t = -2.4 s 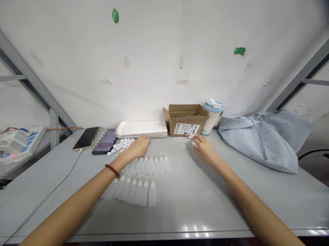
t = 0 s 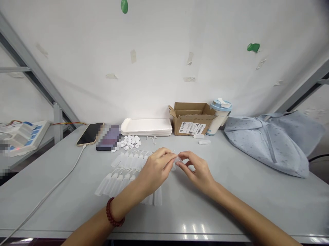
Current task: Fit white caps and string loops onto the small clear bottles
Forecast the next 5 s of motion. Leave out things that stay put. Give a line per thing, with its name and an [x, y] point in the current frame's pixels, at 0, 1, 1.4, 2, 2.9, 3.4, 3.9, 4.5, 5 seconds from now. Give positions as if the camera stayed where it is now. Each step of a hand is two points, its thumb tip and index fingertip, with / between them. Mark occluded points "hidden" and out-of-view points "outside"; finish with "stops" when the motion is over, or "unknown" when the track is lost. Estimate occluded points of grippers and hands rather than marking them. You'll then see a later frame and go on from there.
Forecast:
small clear bottle: [178, 161] [179, 162] [179, 161] [178, 160] [179, 181] [168, 192] stops
white string loop: [174, 156] [174, 153] [174, 148] [175, 146] hidden hidden hidden [166, 175] [166, 175]
left hand: [172, 159]/[181, 159] [178, 159]/[181, 165] [178, 158]/[180, 159] [171, 158]/[173, 156] [177, 184]/[178, 176] [168, 196]/[167, 191] [171, 204]/[166, 189] [150, 150]/[153, 152] [140, 143]/[149, 138]
right hand: [179, 162]/[178, 159] [179, 165]/[179, 160] [180, 166]/[178, 156] [179, 165]/[180, 158] [173, 170]/[178, 170] [177, 185]/[175, 191] [173, 189]/[170, 191] [192, 150]/[189, 151] [206, 146]/[199, 141]

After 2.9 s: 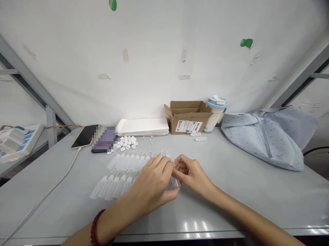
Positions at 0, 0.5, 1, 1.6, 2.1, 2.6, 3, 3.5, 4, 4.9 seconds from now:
small clear bottle: [175, 180] [165, 192] [163, 192] stops
small clear bottle: [200, 139] [200, 139] [200, 139] [200, 139] [199, 138] [202, 139] [202, 141] [185, 148] [179, 154] [175, 160]
white string loop: hidden hidden hidden hidden hidden hidden [146, 135] [153, 140] [170, 150] [171, 153]
left hand: [173, 183]/[174, 175] [164, 196]/[163, 191] [168, 204]/[162, 189] [146, 151]/[149, 152] [136, 143]/[146, 138] [137, 146]/[145, 143] [137, 143]/[148, 136] [157, 145]/[158, 145] [170, 152]/[172, 150] [173, 154]/[174, 157]
right hand: [169, 169]/[174, 169] [173, 184]/[171, 191] [169, 188]/[166, 191] [188, 148]/[186, 150] [203, 144]/[196, 139] [208, 145]/[201, 143] [204, 143]/[200, 145] [184, 148]/[182, 148] [178, 156]/[174, 152] [175, 164]/[172, 155]

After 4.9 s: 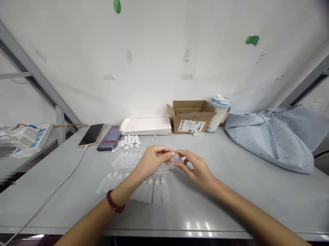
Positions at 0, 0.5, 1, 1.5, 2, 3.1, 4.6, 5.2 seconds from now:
small clear bottle: [177, 159] [178, 159] [178, 156] [180, 160] [181, 161] [175, 192] [171, 190] [171, 190]
white string loop: [174, 152] [174, 153] [175, 152] [175, 142] [176, 141] hidden [169, 173] [169, 173]
left hand: [175, 154]/[176, 156] [178, 158]/[177, 156] [177, 159]/[175, 157] [175, 156]/[179, 154] [183, 170]/[184, 153] [178, 204]/[173, 192] [153, 148]/[156, 140] [159, 149]/[155, 152]
right hand: [178, 163]/[174, 154] [178, 163]/[175, 156] [179, 159]/[173, 154] [182, 154]/[172, 154] [182, 154]/[174, 157] [176, 186]/[180, 190] [197, 139]/[195, 134] [204, 140]/[198, 136]

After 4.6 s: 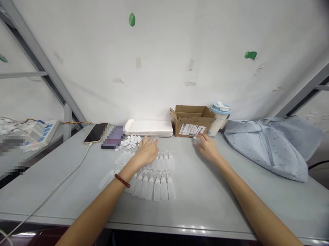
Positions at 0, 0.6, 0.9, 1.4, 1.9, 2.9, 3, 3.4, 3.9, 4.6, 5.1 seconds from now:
small clear bottle: [197, 139] [199, 140] [198, 143] [194, 145] [182, 151] [181, 151] [180, 151] [178, 155] [177, 156] [177, 157] [180, 158]
white string loop: [156, 139] [160, 140] [160, 140] [166, 140] [174, 152] [174, 150] [174, 150] [173, 151] [174, 152] [174, 151] [179, 143]
left hand: [155, 148]/[157, 141] [161, 149]/[156, 153] [161, 151]/[157, 152] [165, 148]/[168, 146] [170, 152]/[176, 155] [169, 150]/[175, 153] [169, 150]/[175, 154] [175, 155]/[174, 150] [178, 157]/[177, 159] [176, 157]/[176, 162] [182, 168]/[184, 153]
right hand: [197, 143]/[195, 138] [203, 144]/[198, 139] [202, 145]/[197, 143] [192, 146]/[189, 144] [183, 154]/[179, 148] [184, 157]/[178, 148] [184, 157]/[178, 149] [181, 160]/[176, 154] [180, 162]/[175, 157] [178, 161]/[175, 155] [183, 156]/[176, 151]

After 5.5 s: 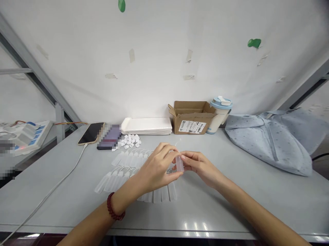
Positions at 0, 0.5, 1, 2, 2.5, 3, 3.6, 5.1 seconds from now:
small clear bottle: [179, 163] [182, 195] [181, 191] [180, 189] [179, 188] [181, 189] [180, 167] [184, 163]
white string loop: [178, 144] hidden hidden [175, 172] [175, 172] [176, 172] [184, 150] [174, 146]
left hand: [181, 170]/[183, 158] [186, 208]/[180, 190] [186, 205]/[177, 186] [164, 149]/[160, 152] [133, 144]/[140, 144] [135, 145]/[138, 148] [169, 155]/[170, 158] [177, 159]/[175, 156]
right hand: [181, 156]/[173, 158] [185, 188]/[188, 192] [181, 184]/[186, 187] [176, 179]/[184, 186] [177, 182]/[185, 186] [183, 187]/[187, 191] [180, 165]/[182, 164] [184, 158]/[177, 161]

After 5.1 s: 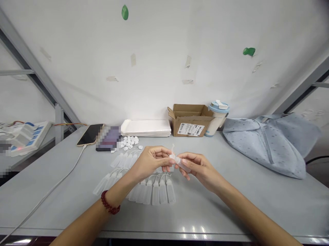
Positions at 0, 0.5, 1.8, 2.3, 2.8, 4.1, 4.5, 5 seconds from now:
small clear bottle: [183, 165] [184, 164] [181, 162] [182, 157] [181, 158] [183, 149] [192, 142] [192, 141]
white string loop: [173, 148] hidden hidden hidden hidden [172, 150] [184, 141] [184, 141]
small white cap: [172, 157] [175, 162] [175, 160] [173, 158] [174, 157] [178, 149] [188, 142] [189, 140]
left hand: [176, 160]/[174, 158] [178, 164]/[178, 166] [179, 160]/[175, 168] [174, 154]/[173, 168] [174, 158]/[175, 162] [157, 149]/[162, 149] [135, 151]/[142, 152] [141, 147]/[145, 147]
right hand: [183, 159]/[175, 163] [182, 155]/[180, 160] [181, 155]/[180, 161] [182, 157]/[179, 158] [184, 153]/[184, 163] [188, 146]/[187, 151] [196, 143]/[193, 139] [195, 144]/[193, 142]

